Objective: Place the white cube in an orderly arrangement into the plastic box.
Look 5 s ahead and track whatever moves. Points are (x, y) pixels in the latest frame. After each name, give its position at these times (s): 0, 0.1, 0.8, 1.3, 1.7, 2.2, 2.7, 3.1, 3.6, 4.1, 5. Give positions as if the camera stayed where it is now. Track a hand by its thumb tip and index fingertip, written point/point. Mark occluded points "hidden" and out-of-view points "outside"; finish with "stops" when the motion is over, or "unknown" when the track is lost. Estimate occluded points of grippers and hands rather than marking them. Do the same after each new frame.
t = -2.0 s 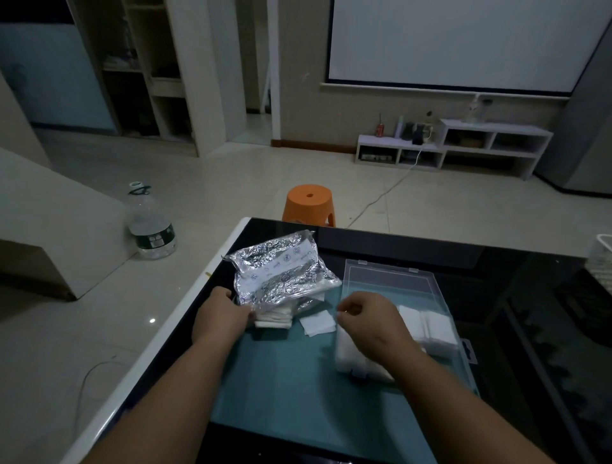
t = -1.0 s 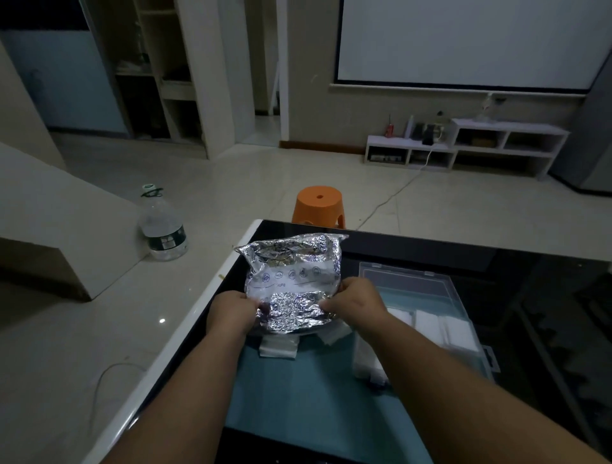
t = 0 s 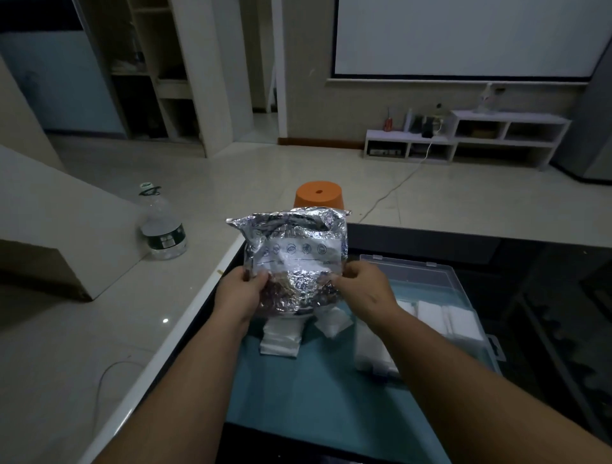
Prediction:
silver foil bag: (295, 260) (296, 259) (310, 258) (307, 261) (307, 261) (307, 261) (307, 261) (307, 261) (308, 262) (323, 261) (323, 261)
stack of white cotton pads: hidden hidden (307, 311) (307, 311) (307, 311) (307, 311) (307, 315) (307, 318) (307, 319) (325, 282) (361, 289)
left hand: (266, 272)/(267, 271) (274, 282)/(276, 270) (266, 283)/(265, 264) (285, 289)/(306, 279) (296, 297)/(324, 285) (305, 303)/(323, 289) (300, 311)/(314, 303) (298, 316)/(311, 312) (310, 318)/(311, 306) (332, 280)/(320, 287) (363, 260)/(377, 273)
right hand: (329, 272)/(331, 278) (324, 271)/(324, 279) (351, 279)/(336, 264) (379, 282)/(365, 274) (395, 304)/(386, 297) (392, 299)/(380, 292) (391, 299)/(380, 292) (389, 302)/(378, 295) (386, 304)/(377, 297) (401, 290)/(391, 284) (377, 299)/(397, 286)

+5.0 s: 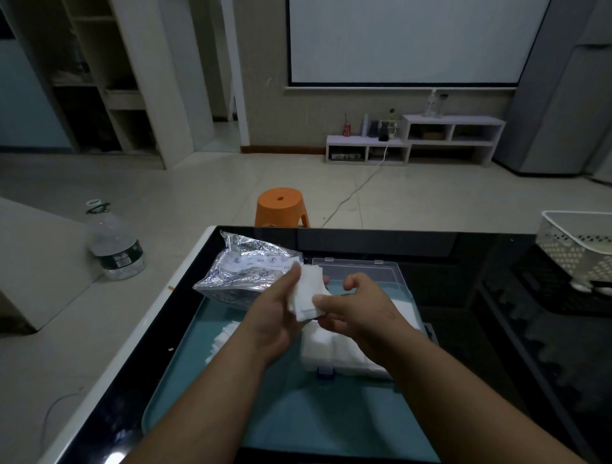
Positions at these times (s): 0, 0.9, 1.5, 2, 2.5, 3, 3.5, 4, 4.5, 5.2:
stack of white cotton pads: (308, 292) (314, 298) (314, 308) (314, 307) (314, 306) (315, 306) (308, 294) (311, 314) (316, 321) (313, 319)
left hand: (299, 265)/(319, 275) (333, 310)/(332, 278) (331, 311)/(345, 298) (332, 322)/(342, 294) (334, 325)/(344, 300) (328, 315)/(340, 297) (315, 292)/(313, 281) (295, 288)/(301, 290) (308, 297)/(311, 300) (295, 296)/(306, 305)
right hand: (315, 301)/(334, 286) (307, 325)/(318, 242) (305, 334)/(307, 247) (303, 332)/(304, 249) (305, 342)/(301, 251) (313, 341)/(309, 254) (317, 296)/(332, 280) (320, 319)/(320, 305) (308, 336)/(311, 310) (314, 331)/(316, 315)

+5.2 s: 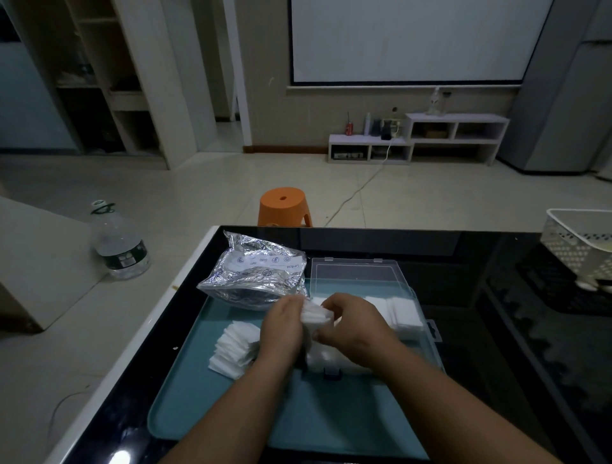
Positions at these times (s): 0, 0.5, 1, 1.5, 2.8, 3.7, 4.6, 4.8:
stack of white cotton pads: (317, 318) (317, 297) (313, 306) (316, 302) (319, 291) (302, 300) (318, 309) (316, 307)
left hand: (298, 295)/(309, 304) (307, 277)/(311, 273) (306, 281)/(318, 272) (300, 295)/(317, 267) (317, 285)/(324, 282) (318, 292)/(317, 279) (335, 303)/(341, 285) (332, 300)/(344, 289)
right hand: (317, 330)/(319, 314) (314, 308)/(323, 298) (314, 292)/(317, 293) (320, 308)/(324, 310) (326, 293)/(335, 286) (306, 332)/(311, 261) (307, 332)/(315, 245) (308, 338)/(317, 245)

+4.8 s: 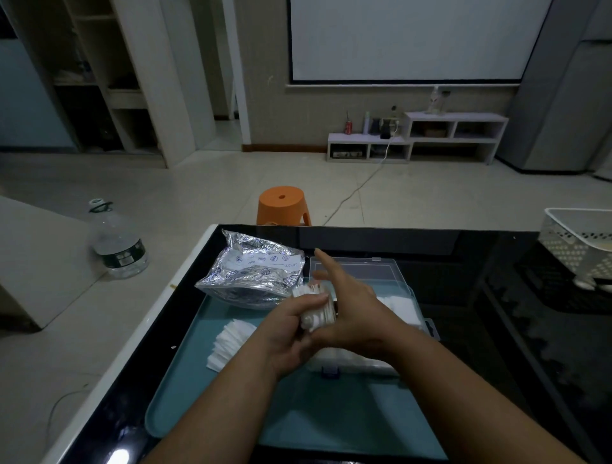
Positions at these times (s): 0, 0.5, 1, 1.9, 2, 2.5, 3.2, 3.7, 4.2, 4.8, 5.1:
stack of white cotton pads: (315, 306) (316, 307) (318, 306) (304, 304) (305, 306) (308, 291) (336, 285) (334, 287) (346, 280) (337, 282) (331, 284)
thin bunch of white cotton pads: hidden hidden hidden hidden hidden (296, 327) (296, 327) (295, 307) (293, 288) (291, 283) (298, 278)
left hand: (330, 299)/(343, 288) (337, 302)/(339, 281) (340, 301)/(340, 285) (327, 299)/(323, 279) (320, 316)/(322, 291) (309, 286)/(314, 278) (284, 308)/(285, 301) (290, 324)/(297, 300) (294, 304)/(288, 277) (298, 288)/(297, 278) (303, 291)/(304, 287)
right hand: (307, 337)/(315, 244) (306, 342)/(313, 245) (307, 340)/(315, 243) (316, 304)/(303, 289) (318, 306)/(306, 281) (328, 277)/(334, 277) (337, 286)/(351, 261) (336, 288)/(350, 262) (345, 280)/(352, 263) (338, 287)/(339, 279) (337, 293)/(333, 282)

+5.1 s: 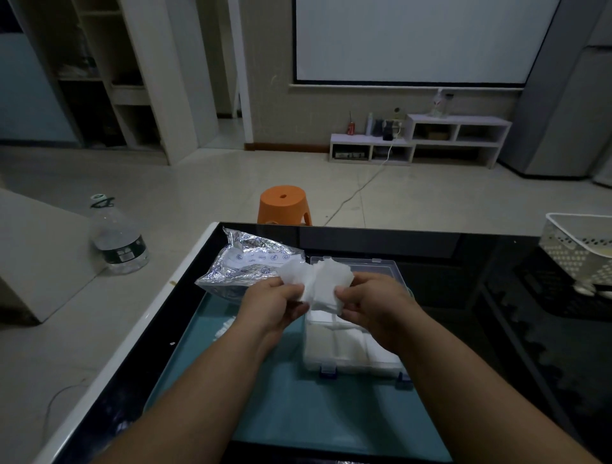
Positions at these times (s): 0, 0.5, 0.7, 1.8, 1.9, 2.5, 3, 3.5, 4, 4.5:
stack of white cotton pads: (331, 284) (333, 285) (341, 277) (316, 277) (314, 281) (317, 300) (330, 288) (393, 311) (413, 343) (412, 349)
thin bunch of white cotton pads: (297, 276) (308, 281) (310, 290) hidden hidden hidden hidden hidden hidden hidden
left hand: (303, 290)/(304, 286) (313, 289)/(316, 295) (307, 288)/(311, 292) (282, 254)/(319, 263) (287, 257)/(322, 268) (334, 305)/(341, 285) (337, 281)/(338, 278) (385, 313)/(369, 293) (398, 334)/(402, 327) (401, 343)/(409, 335)
right hand: (336, 293)/(333, 282) (339, 292)/(336, 282) (345, 284)/(343, 271) (325, 289)/(333, 281) (322, 292)/(330, 283) (306, 335)/(305, 245) (343, 286)/(343, 268) (400, 307)/(407, 307) (415, 330)/(420, 331) (419, 338)/(413, 332)

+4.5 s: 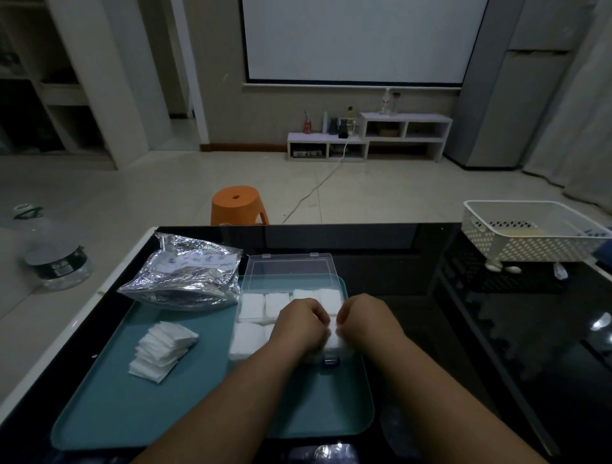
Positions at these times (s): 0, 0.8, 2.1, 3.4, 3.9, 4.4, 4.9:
stack of white cotton pads: (167, 343) (167, 343) (188, 342) (248, 288) (234, 295) (250, 296) (248, 299)
left hand: (325, 330)/(331, 322) (300, 315)/(308, 304) (168, 327)/(186, 322) (225, 262)/(250, 274) (234, 284)/(231, 263) (250, 306)/(262, 271) (242, 303)/(255, 290)
right hand: (343, 324)/(340, 319) (339, 314)/(332, 313) (251, 313)/(244, 310) (234, 295)/(256, 274) (226, 311)/(234, 259) (227, 322)/(229, 241) (223, 312)/(234, 242)

